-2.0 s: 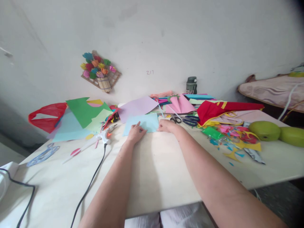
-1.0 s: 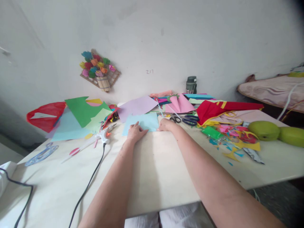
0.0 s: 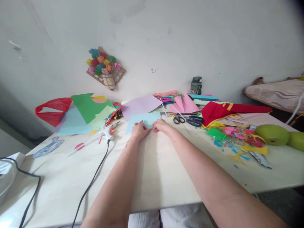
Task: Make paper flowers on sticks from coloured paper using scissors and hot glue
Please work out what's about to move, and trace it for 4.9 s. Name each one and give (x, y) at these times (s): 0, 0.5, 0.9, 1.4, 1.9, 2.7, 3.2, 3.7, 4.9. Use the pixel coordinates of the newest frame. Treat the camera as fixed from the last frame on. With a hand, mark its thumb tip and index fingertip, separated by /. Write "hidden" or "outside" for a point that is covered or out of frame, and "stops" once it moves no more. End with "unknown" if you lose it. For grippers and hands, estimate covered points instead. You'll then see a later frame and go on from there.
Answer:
left hand: (150, 130)/(146, 131) (151, 130)/(146, 131) (151, 130)/(146, 131) (138, 133)/(138, 131) (139, 133)/(139, 132) (139, 132)/(138, 132) (139, 132)/(137, 133) (139, 132)/(134, 134) (129, 132)/(125, 132)
right hand: (153, 126)/(151, 126) (160, 126)/(160, 128) (157, 120)/(155, 119) (151, 129)/(149, 128) (149, 130)/(149, 131) (148, 130)/(150, 132) (149, 130)/(149, 130) (145, 131)/(149, 129) (145, 131)/(149, 129)

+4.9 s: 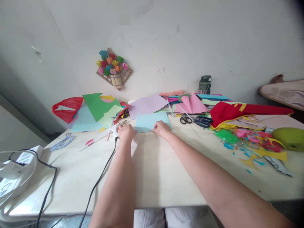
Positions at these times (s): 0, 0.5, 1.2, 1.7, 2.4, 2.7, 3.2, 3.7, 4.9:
left hand: (136, 131)/(132, 130) (135, 132)/(137, 128) (148, 130)/(137, 126) (135, 129)/(130, 128) (150, 128)/(146, 123) (150, 128)/(145, 124) (150, 128)/(145, 124) (144, 128)/(140, 124) (153, 128)/(144, 122)
right hand: (151, 130)/(155, 128) (151, 130)/(155, 128) (152, 130)/(155, 128) (152, 130)/(155, 128) (153, 129)/(154, 128) (154, 128)/(157, 123) (160, 127)/(160, 121) (165, 127)/(165, 121) (154, 130)/(152, 124)

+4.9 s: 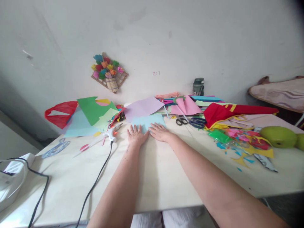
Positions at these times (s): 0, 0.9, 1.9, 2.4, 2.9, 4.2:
light blue paper sheet: (147, 124) (147, 124) (148, 120) (152, 119) (153, 113) (152, 124)
left hand: (149, 131)/(140, 125) (136, 129)/(130, 125) (138, 123)/(134, 120) (137, 121)/(134, 116) (138, 122)/(136, 125) (111, 125)/(109, 124)
right hand: (150, 133)/(148, 127) (158, 127)/(160, 124) (162, 122)/(163, 118) (164, 115)/(163, 118) (160, 116)/(159, 118) (124, 133)/(123, 131)

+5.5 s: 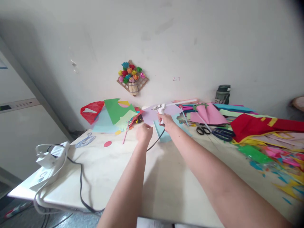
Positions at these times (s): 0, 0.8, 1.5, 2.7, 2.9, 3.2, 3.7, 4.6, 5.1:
light blue paper sheet: (171, 129) (168, 128) (167, 128) (164, 127) stops
white hot glue gun: (161, 111) (166, 117) (164, 117) (160, 115) stops
left hand: (152, 127)/(149, 128) (153, 134)/(152, 132) (151, 133)/(151, 133) (150, 129)/(150, 128) stops
right hand: (157, 115)/(159, 116) (161, 121)/(163, 122) (160, 122)/(163, 122) (155, 117)/(157, 121) stops

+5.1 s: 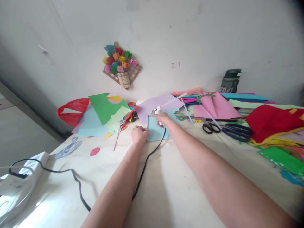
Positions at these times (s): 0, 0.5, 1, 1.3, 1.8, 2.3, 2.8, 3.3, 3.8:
white hot glue gun: (158, 112) (158, 113) (158, 114) (158, 115) (158, 117) (159, 119) (159, 119) (160, 120) (160, 122)
left hand: (146, 131)/(146, 132) (145, 131)/(146, 132) (146, 131)/(146, 132) (146, 131)/(146, 132) (146, 131)/(146, 132) (146, 131)/(146, 132) (146, 137)/(147, 139) stops
right hand: (152, 114)/(155, 118) (152, 116)/(155, 119) (153, 117)/(156, 121) (152, 118)/(156, 122) (152, 120)/(157, 124) (153, 123)/(157, 126) (154, 123)/(158, 126) (154, 124)/(158, 127) (155, 126)/(159, 129)

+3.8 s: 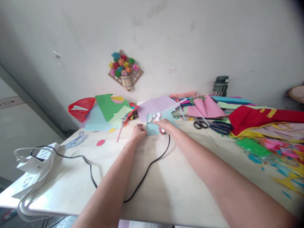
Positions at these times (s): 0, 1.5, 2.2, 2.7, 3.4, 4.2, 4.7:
right hand: (153, 122)/(156, 125) (154, 125)/(158, 128) (155, 126)/(159, 130) (155, 127)/(159, 130) (155, 128)/(160, 131) stops

